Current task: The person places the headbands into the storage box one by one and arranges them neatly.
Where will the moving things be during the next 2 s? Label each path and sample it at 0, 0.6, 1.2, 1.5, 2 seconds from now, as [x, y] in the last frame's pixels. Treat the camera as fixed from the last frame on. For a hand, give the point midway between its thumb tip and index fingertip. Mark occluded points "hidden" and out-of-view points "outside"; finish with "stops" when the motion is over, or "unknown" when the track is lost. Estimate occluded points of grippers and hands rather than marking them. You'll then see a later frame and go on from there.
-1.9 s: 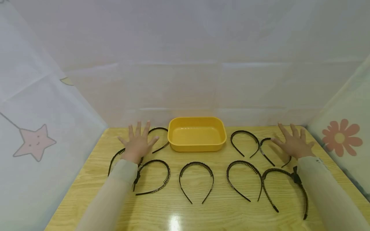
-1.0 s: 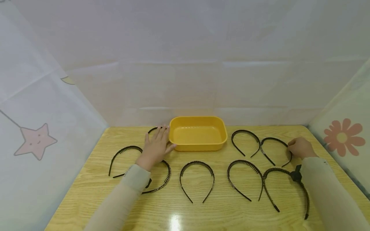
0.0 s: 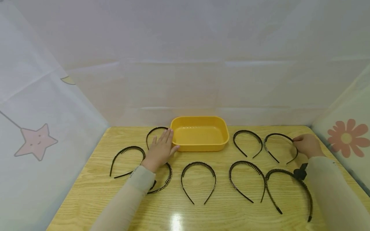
black toothed headband: hidden [274, 141] [259, 137] [251, 135] [239, 129]

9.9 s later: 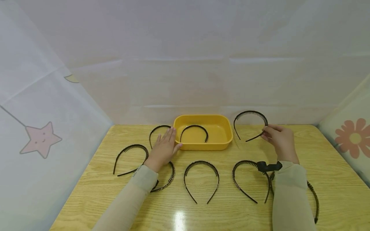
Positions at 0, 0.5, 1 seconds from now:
black toothed headband: [250, 125] [240, 120] [226, 120]
right hand: [260, 126] [249, 122] [235, 122]

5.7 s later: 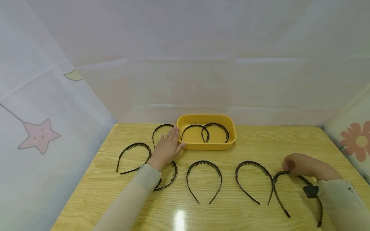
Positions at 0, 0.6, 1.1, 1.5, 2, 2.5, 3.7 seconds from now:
black toothed headband: hidden [301, 194] [301, 188] [301, 180] [295, 166] [285, 152] [257, 131]

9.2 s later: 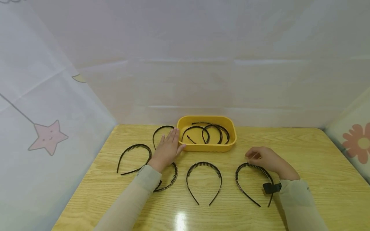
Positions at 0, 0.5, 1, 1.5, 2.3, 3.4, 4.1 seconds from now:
black toothed headband: [254, 183] [254, 183] [254, 183] [251, 180] [241, 173] [230, 153] [221, 139]
right hand: [242, 159] [242, 164] [242, 164] [242, 161] [240, 155] [238, 144] [232, 135]

